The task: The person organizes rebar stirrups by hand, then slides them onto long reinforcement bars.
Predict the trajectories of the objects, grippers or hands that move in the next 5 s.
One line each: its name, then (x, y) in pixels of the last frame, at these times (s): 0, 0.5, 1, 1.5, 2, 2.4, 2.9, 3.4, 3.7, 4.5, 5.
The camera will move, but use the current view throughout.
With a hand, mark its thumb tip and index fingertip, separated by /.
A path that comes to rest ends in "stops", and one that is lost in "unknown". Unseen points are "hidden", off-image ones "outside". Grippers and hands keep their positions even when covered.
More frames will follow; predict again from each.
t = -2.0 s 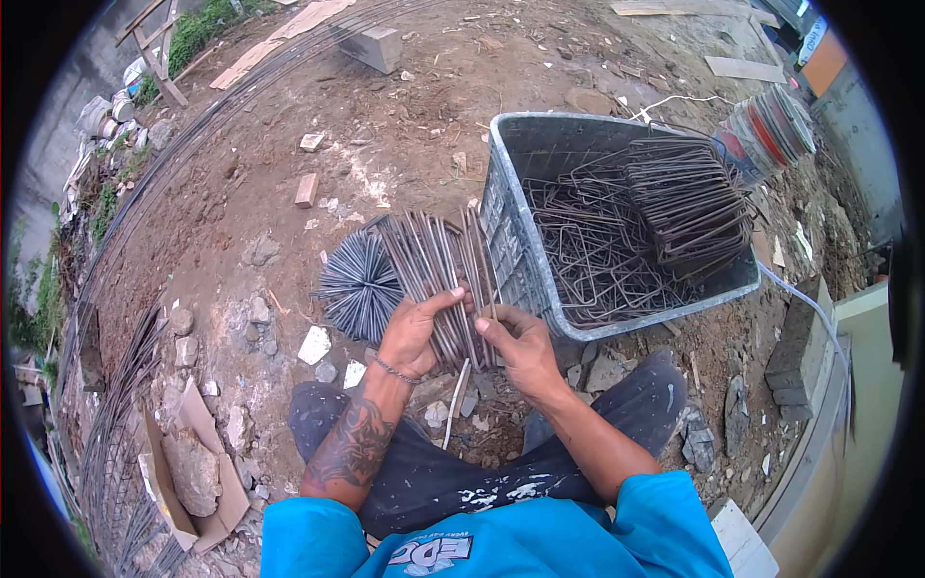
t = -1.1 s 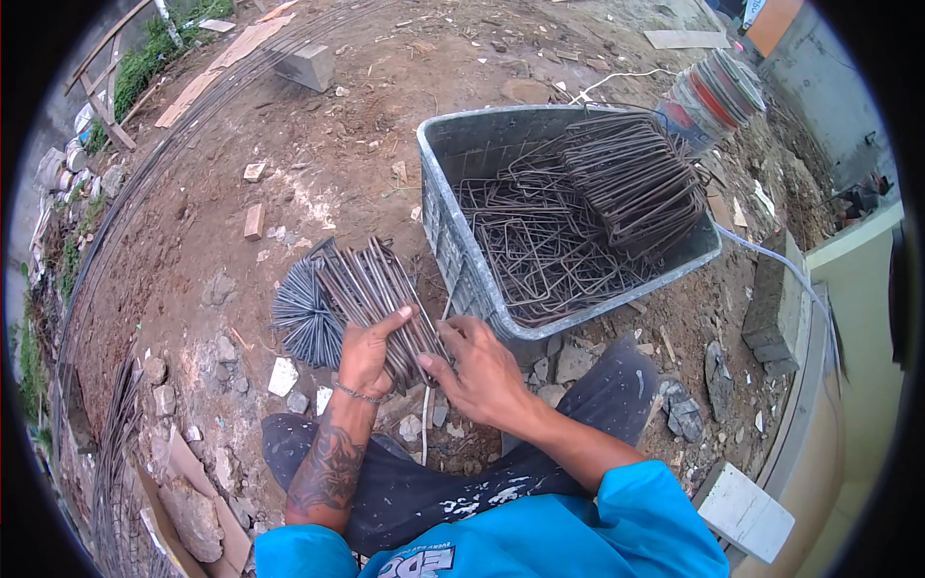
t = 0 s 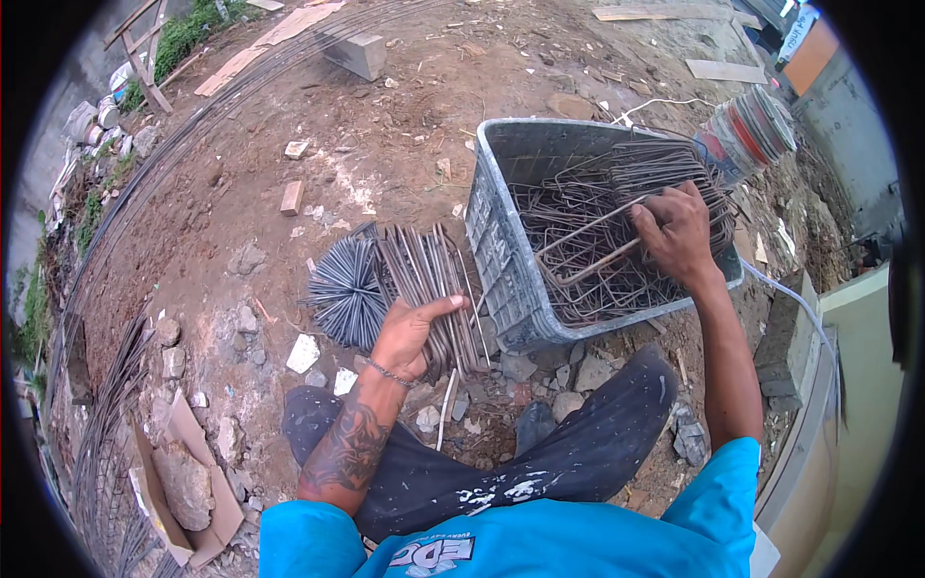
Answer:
stack of rectangular rebar stirrups: (429, 292) (442, 304) (434, 307) (441, 305) (443, 298) (436, 300) (432, 296) (432, 296) (429, 295) (438, 304) (448, 304)
rectangular rebar stirrup: (603, 240) (483, 319) (488, 328) hidden hidden hidden hidden hidden hidden hidden hidden
rectangular rebar stirrup: hidden hidden hidden hidden hidden (574, 231) (610, 226) (568, 261) (569, 250) (472, 318) hidden
left hand: (460, 302)/(457, 289) (472, 320)/(467, 299) (460, 320)/(455, 300) (469, 320)/(465, 307) (460, 307)/(458, 300) (462, 306)/(458, 294) (460, 296)/(460, 288) (459, 301)/(461, 293) (458, 302)/(460, 292) (460, 314)/(462, 301) (467, 307)/(465, 295)
right hand: (636, 200)/(657, 223) (486, 291)/(501, 272) (450, 271)/(464, 262) (553, 298)/(564, 280) (549, 293)/(555, 288) (604, 210)/(602, 212) (697, 213)/(678, 204) (675, 232)/(656, 235) (666, 237)/(647, 243) (484, 378)/(484, 368) (564, 293)/(568, 290)

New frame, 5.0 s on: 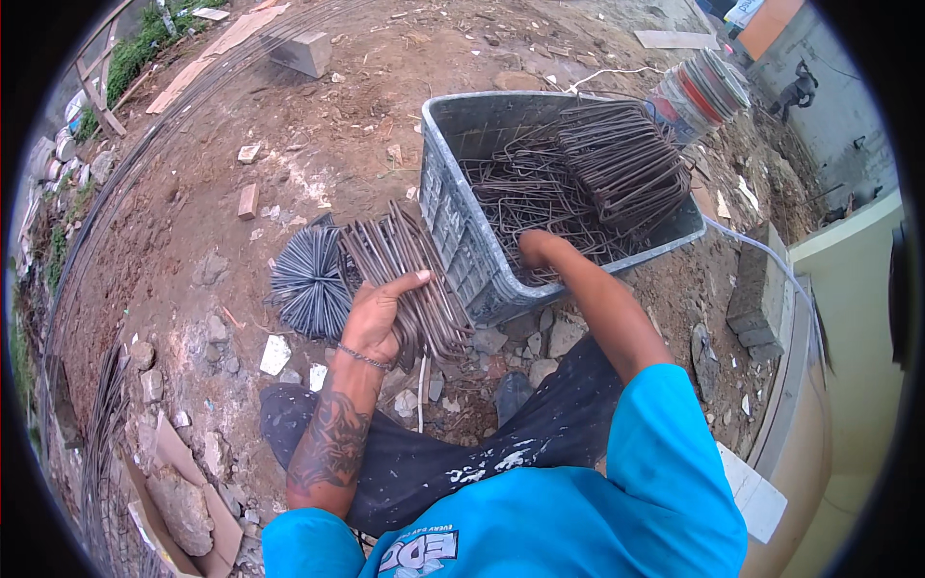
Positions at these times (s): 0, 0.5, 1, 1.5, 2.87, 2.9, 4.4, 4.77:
stack of rectangular rebar stirrups: (405, 279) (393, 278) (394, 277) (395, 285) (384, 275) (388, 273) (407, 296) (393, 282)
rectangular rebar stirrup: hidden (545, 158) (541, 194) (535, 268) hidden hidden hidden hidden
left hand: (423, 279)/(421, 268) (417, 275)/(418, 266) (419, 275)/(420, 266) (422, 290)/(418, 276) (415, 295)/(410, 271) (414, 294)/(410, 272) (436, 312)/(430, 291) (420, 300)/(413, 282)
right hand: (523, 262)/(526, 259) (632, 155)/(618, 152) (628, 166)/(608, 163) (538, 180)/(519, 195) (400, 266)/(394, 274) (405, 265)/(397, 272) (416, 283)/(421, 279) (491, 201)/(495, 195)

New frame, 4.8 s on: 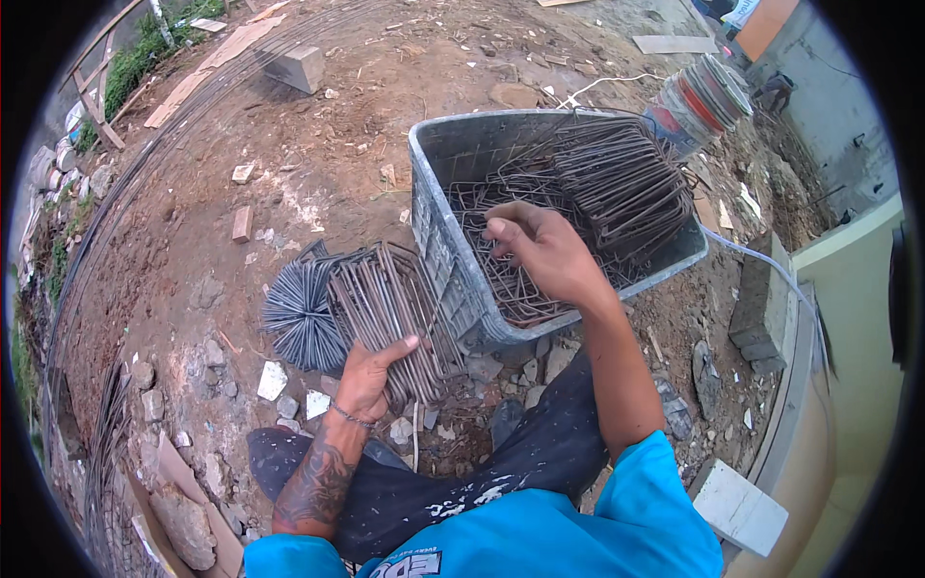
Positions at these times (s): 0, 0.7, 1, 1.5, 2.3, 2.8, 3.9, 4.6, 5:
rectangular rebar stirrup: hidden hidden (515, 234) (547, 291) (440, 270) hidden hidden hidden hidden
rectangular rebar stirrup: hidden hidden hidden hidden hidden hidden hidden (511, 228) (496, 250)
left hand: (417, 342)/(412, 320) (417, 339)/(412, 320) (419, 333)/(412, 320) (430, 344)/(424, 328) (437, 343)/(423, 316) (429, 339)/(420, 306) (422, 343)/(410, 317) (423, 343)/(412, 315) (423, 332)/(413, 307)
right hand: (491, 241)/(497, 230) (503, 266)/(511, 259) (533, 194)/(535, 195) (517, 164)/(532, 171) (397, 198)/(409, 215) (411, 227)/(410, 228) (508, 278)/(510, 274) (539, 209)/(544, 210) (521, 276)/(512, 277)

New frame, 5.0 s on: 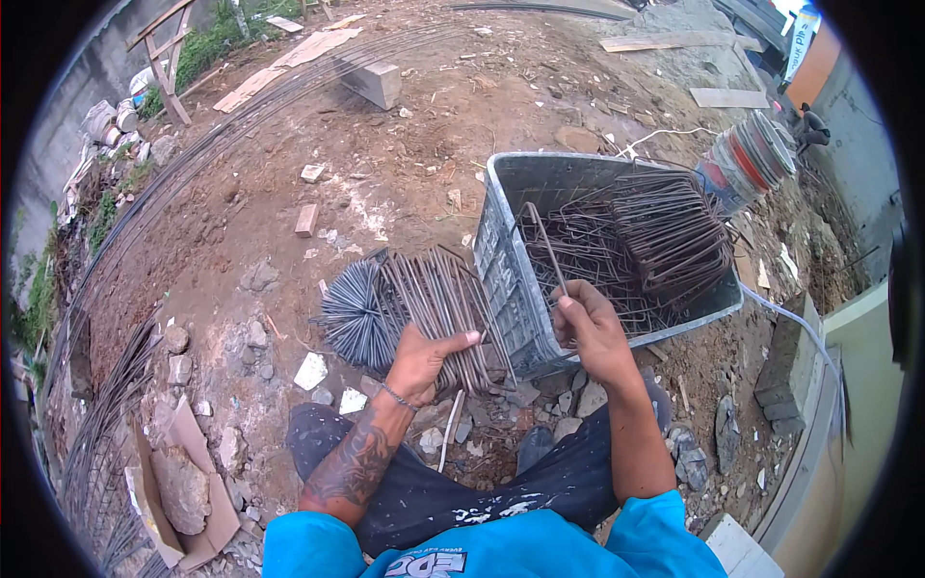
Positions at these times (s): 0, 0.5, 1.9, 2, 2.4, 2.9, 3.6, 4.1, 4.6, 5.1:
stack of rectangular rebar stirrups: (444, 315) (434, 314) hidden hidden (76, 104) (180, 17) outside outside (477, 28) (462, 37)
rectangular rebar stirrup: (549, 272) (497, 323) hidden hidden hidden hidden hidden hidden hidden hidden
right hand: (569, 296)/(560, 297) (529, 289)/(503, 293) unknown

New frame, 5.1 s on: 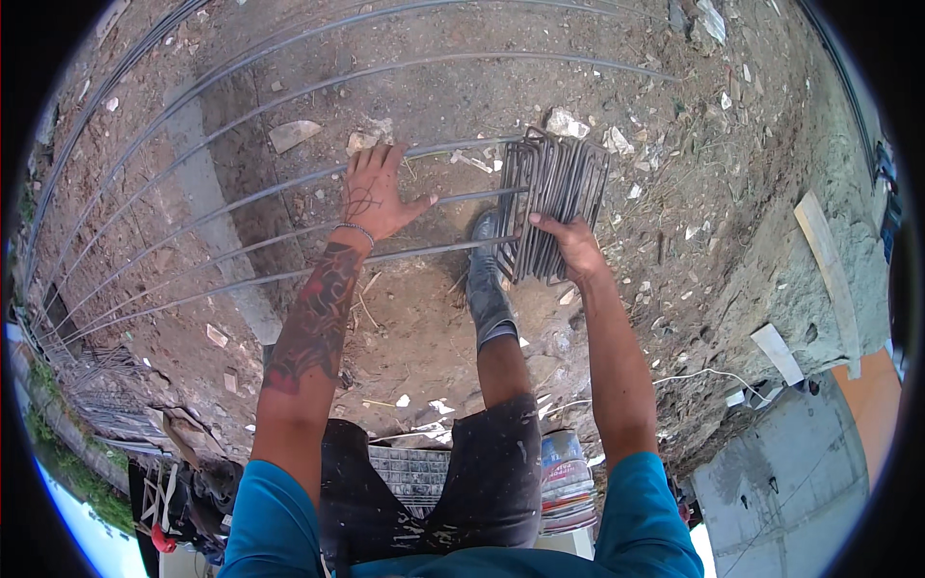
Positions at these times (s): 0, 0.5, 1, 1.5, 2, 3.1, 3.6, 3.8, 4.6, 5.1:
stack of rectangular rebar stirrups: (552, 207) (552, 208) (539, 191) (490, 188) (489, 186) (470, 181) (421, 196) (373, 208) (312, 224) (305, 228)
left hand: (430, 197)/(401, 145) (426, 183)/(403, 150) (420, 179)/(406, 155) (490, 192)/(462, 187) (492, 186)/(487, 180) (473, 185)/(459, 171) (416, 194)/(405, 181) (367, 209)/(366, 198) (314, 227)/(306, 225) (315, 228)/(298, 228)
right hand: (536, 218)/(536, 214) (547, 218)/(540, 218) (532, 202)/(527, 203) (483, 215)/(486, 214) (476, 214)/(495, 220) (499, 204)/(492, 198) (437, 212)/(438, 211) (398, 218)/(404, 212) (325, 239)/(341, 232) (322, 242)/(338, 232)

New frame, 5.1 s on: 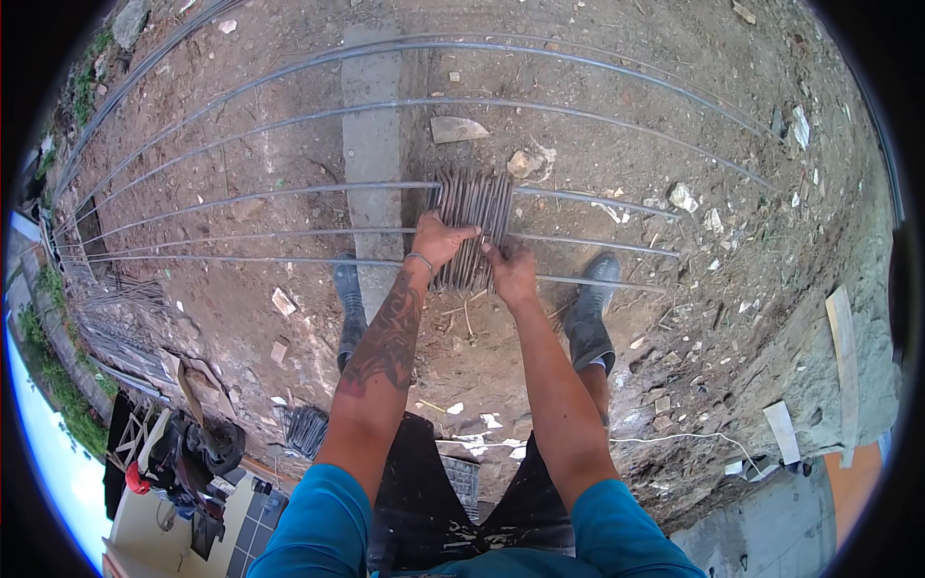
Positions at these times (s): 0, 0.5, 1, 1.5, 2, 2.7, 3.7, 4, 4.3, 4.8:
stack of rectangular rebar stirrups: (470, 228) (482, 231) (476, 231) (503, 234) (482, 231) (495, 237) (478, 247) (437, 261) (310, 266) (237, 246)
three long steel reinforcement bars: (224, 236) (224, 236) (224, 236) (224, 236) (224, 236) (224, 236) (246, 236) (213, 255) (182, 267) (182, 249)
left hand: (480, 231)/(452, 224) (483, 230)/(454, 220) (491, 229)/(470, 222) (482, 234)/(476, 228) (486, 231)/(476, 227) (496, 247)/(506, 238) (491, 246)/(479, 247) (453, 262)/(449, 241) (313, 272)/(316, 250) (234, 246)/(240, 241)
right hand: (494, 248)/(505, 242) (540, 247)/(539, 252) (503, 245)/(507, 244) (500, 243)/(507, 240) (487, 249)/(501, 245) (484, 284)/(509, 255) (561, 272)/(558, 241) (573, 296)/(579, 272) (578, 305)/(582, 278) (590, 272)/(597, 251)

